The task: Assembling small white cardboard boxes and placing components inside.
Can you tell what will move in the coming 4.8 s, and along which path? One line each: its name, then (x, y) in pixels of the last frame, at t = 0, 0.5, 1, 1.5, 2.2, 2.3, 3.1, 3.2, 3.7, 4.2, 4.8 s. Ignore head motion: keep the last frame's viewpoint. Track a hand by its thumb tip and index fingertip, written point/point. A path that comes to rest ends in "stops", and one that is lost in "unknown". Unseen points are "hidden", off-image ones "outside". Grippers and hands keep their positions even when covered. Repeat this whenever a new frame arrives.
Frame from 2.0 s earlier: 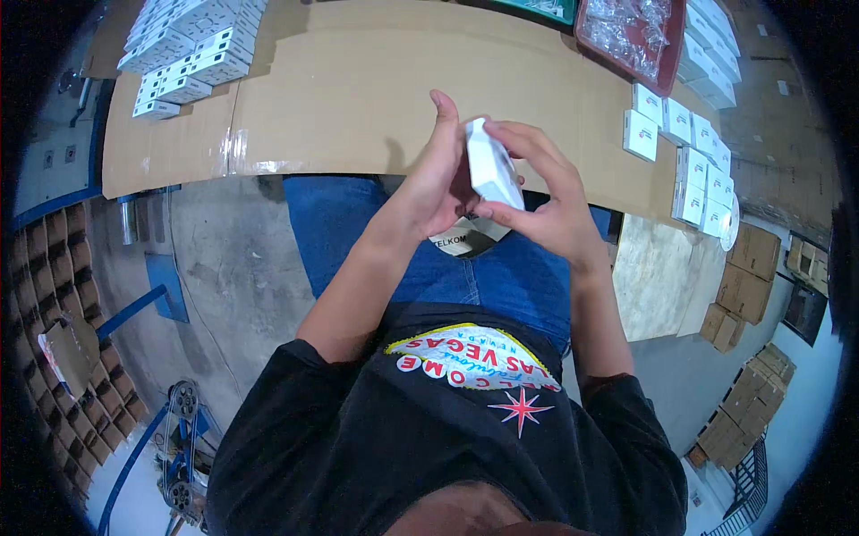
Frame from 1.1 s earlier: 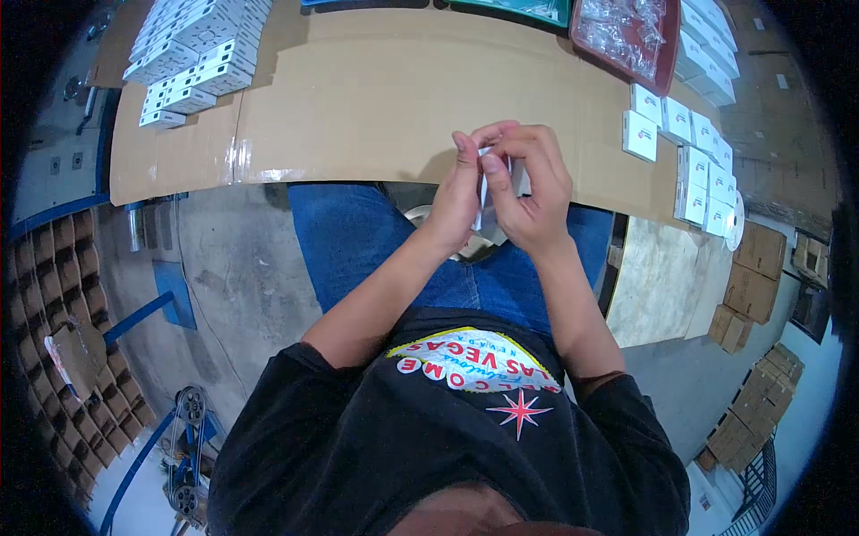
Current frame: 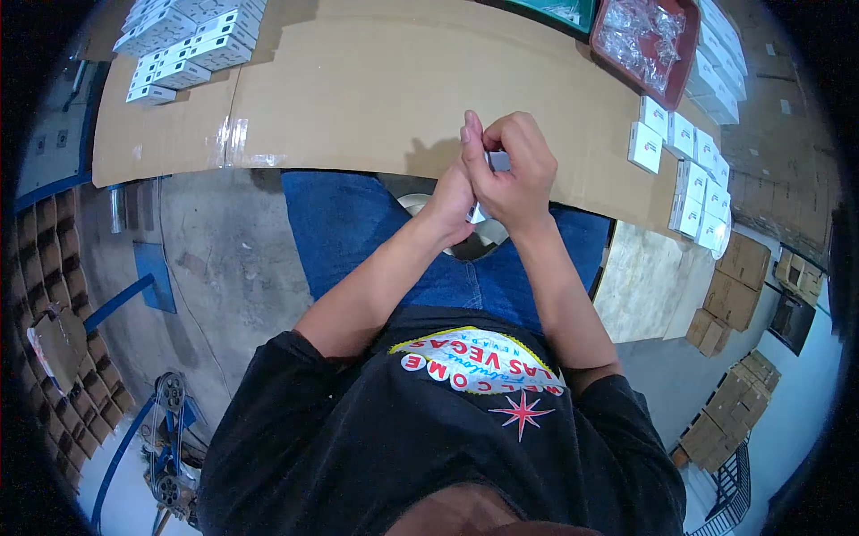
white plastic box base: (478, 212) (478, 211) (470, 172) (474, 159) (482, 145) (481, 145) (463, 144) (454, 137) (441, 113) (448, 101) (448, 101)
white square box lid: (498, 162) (492, 161) (495, 168) (499, 163) (503, 152) (503, 151) (506, 161) (516, 155) (534, 126) (531, 120) (525, 120)
left hand: (460, 122)/(506, 141) (455, 120)/(502, 135) (446, 105)/(519, 130) (463, 107)/(512, 134) (429, 134)/(492, 109) (427, 136)/(494, 111) (413, 108)/(474, 106) (399, 102)/(471, 101) (406, 94)/(424, 77) (456, 148)/(408, 68) (457, 141)/(423, 75)
right hand: (466, 134)/(489, 147) (459, 139)/(484, 149) (500, 110)/(517, 94) (481, 194)/(491, 126) (480, 178)/(504, 113) (476, 182)/(497, 118) (497, 161)/(498, 125) (523, 149)/(522, 118) (552, 139)/(557, 118) (541, 147)/(581, 118) (508, 146)/(541, 111)

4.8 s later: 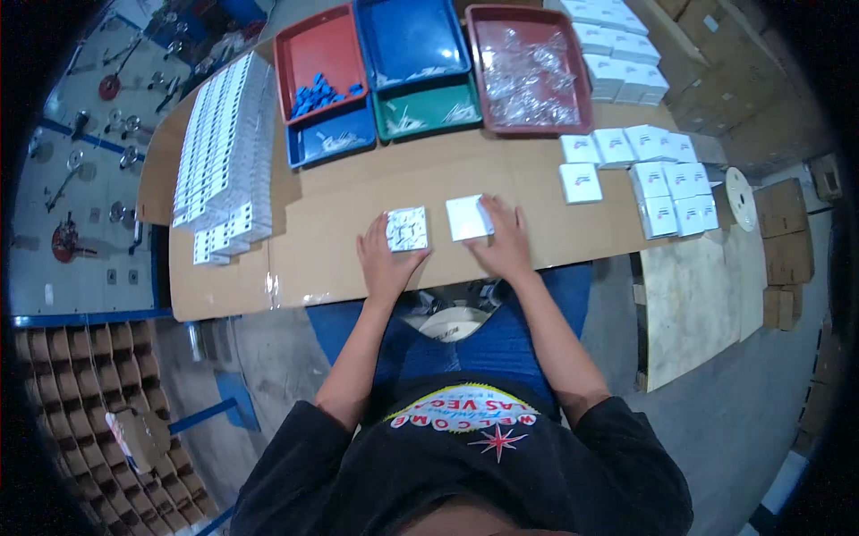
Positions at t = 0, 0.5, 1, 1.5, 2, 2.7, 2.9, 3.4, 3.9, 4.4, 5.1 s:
small clear plastic bag: hidden hidden (547, 69) (555, 86) (510, 165) (451, 209) (436, 212) (436, 220) (436, 228) (429, 230) (425, 236)
left hand: (428, 253)/(385, 214) (431, 255)/(380, 217) (435, 258)/(382, 220) (436, 255)/(384, 216) (465, 223)/(454, 199) (445, 217)/(440, 207) (434, 215)/(421, 206) (426, 217)/(430, 210) (446, 232)/(432, 196) (445, 239)/(430, 208) (442, 245)/(435, 223)
right hand: (468, 242)/(483, 201) (509, 187)/(512, 171) (538, 86)/(538, 77) (560, 85)/(562, 83) (520, 168)/(516, 164) (469, 201)/(464, 197) (453, 207)/(450, 202) (450, 221)/(444, 210) (452, 223)/(451, 217) (444, 232)/(442, 227) (442, 237)/(438, 230)

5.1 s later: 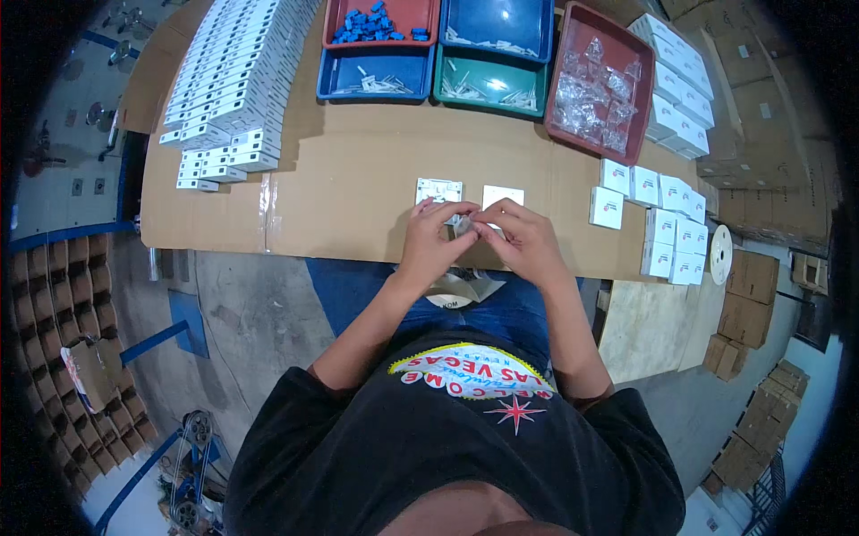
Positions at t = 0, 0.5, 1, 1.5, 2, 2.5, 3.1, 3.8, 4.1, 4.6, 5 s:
small clear plastic bag: (463, 222) (406, 210) (403, 207) (401, 208) (412, 207) (418, 209) (405, 205) (411, 207) (409, 208) (411, 204) (414, 203)
small thin white component: hidden hidden (471, 88) (501, 98) (445, 194) hidden hidden hidden hidden hidden hidden
small white plastic piece: hidden hidden hidden hidden hidden hidden hidden hidden (476, 40) (529, 99) (437, 182)
left hand: (475, 234)/(474, 210) (421, 207)/(406, 191) (417, 204)/(400, 188) (420, 204)/(400, 190) (430, 209)/(413, 190) (428, 216)/(418, 193) (422, 205)/(406, 189) (424, 208)/(408, 194) (424, 208)/(408, 195) (429, 202)/(411, 188) (428, 203)/(412, 188)
right hand: (483, 231)/(480, 222) (487, 115)/(485, 107) (483, 92)/(478, 89) (492, 98)/(494, 94) (444, 197)/(444, 191) (434, 205)/(431, 200) (469, 140)/(462, 135) (482, 45)/(479, 41) (484, 46)/(478, 43) (527, 98)/(523, 90) (438, 188)/(436, 176)

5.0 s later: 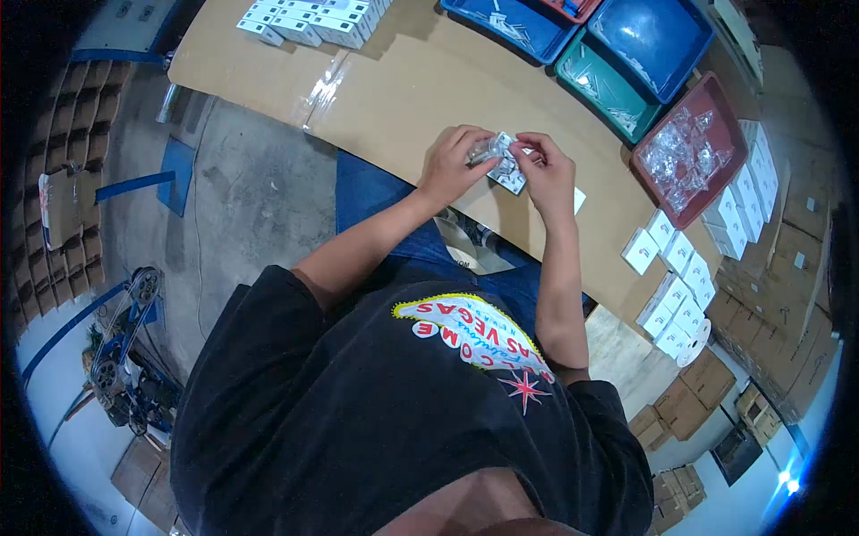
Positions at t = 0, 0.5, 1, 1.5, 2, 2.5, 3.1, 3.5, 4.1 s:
small white plastic piece: (517, 145) (499, 139) hidden hidden hidden hidden hidden hidden hidden
small white stick: hidden hidden hidden (505, 30) (549, 58) (511, 150) (498, 150) hidden hidden
right hand: (515, 150)/(518, 139) (502, 149)/(504, 139) (538, 90)/(538, 87) (513, 37)/(509, 31) (550, 65)/(555, 63) (511, 152)/(513, 148) (500, 147)/(501, 146) (545, 138)/(546, 134) (579, 87)/(583, 89)

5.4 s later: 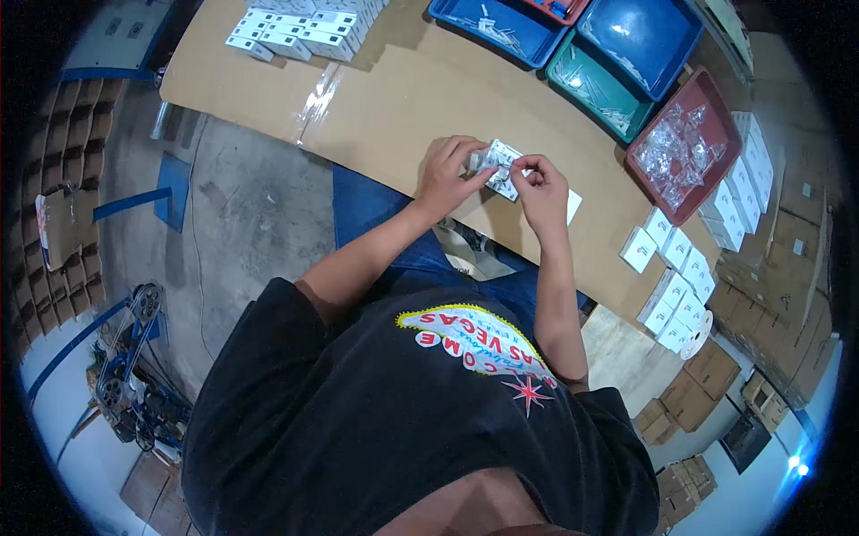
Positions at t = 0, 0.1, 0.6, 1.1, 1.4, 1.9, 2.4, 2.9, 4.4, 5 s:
small thin white component: (509, 166) (502, 162) (491, 158) hidden hidden hidden hidden hidden hidden hidden
right hand: (511, 170)/(513, 166) (508, 164)/(509, 161) (498, 161)/(500, 158) (534, 141)/(535, 139) (611, 94)/(610, 89) (604, 54)/(603, 56) (602, 50)/(602, 48) (615, 67)/(616, 64) (625, 75)/(624, 73) (597, 89)/(595, 83)

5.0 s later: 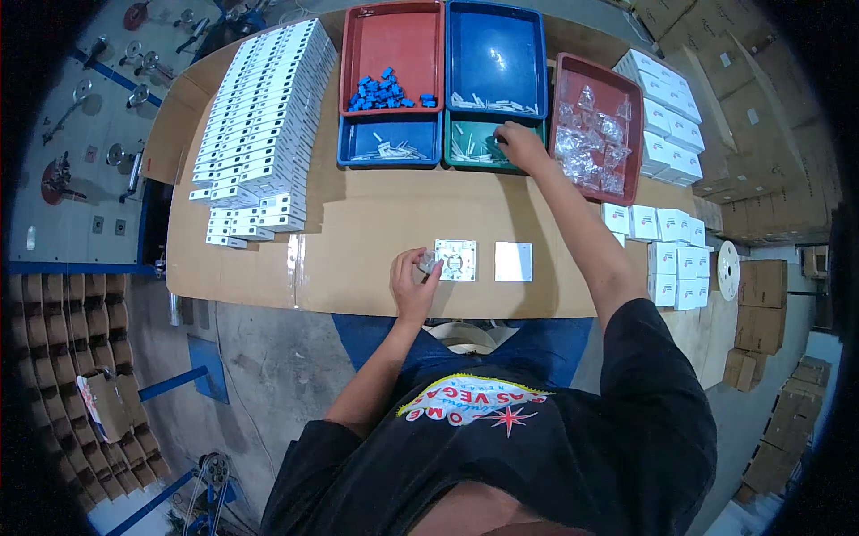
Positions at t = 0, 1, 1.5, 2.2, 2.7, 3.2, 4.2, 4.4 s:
small clear plastic bag: (425, 265) (429, 262) (433, 260) (433, 262) (444, 263) (466, 244) (512, 245) (516, 249)
small thin white component: (498, 139) (493, 256) (445, 248) hidden hidden hidden hidden hidden
left hand: (441, 263)/(425, 252) (444, 263)/(427, 251) (445, 264)/(428, 249) (443, 265)/(430, 249) (455, 271)/(435, 243) (455, 238)/(456, 230) (501, 239)/(504, 226) (503, 240)/(507, 228)
right hand: (503, 140)/(498, 136) (500, 253)/(494, 246) (448, 253)/(448, 246) (441, 259)/(443, 254) (456, 264)/(457, 261) (491, 231)/(486, 220) (530, 238)/(527, 229) (534, 240)/(535, 232)

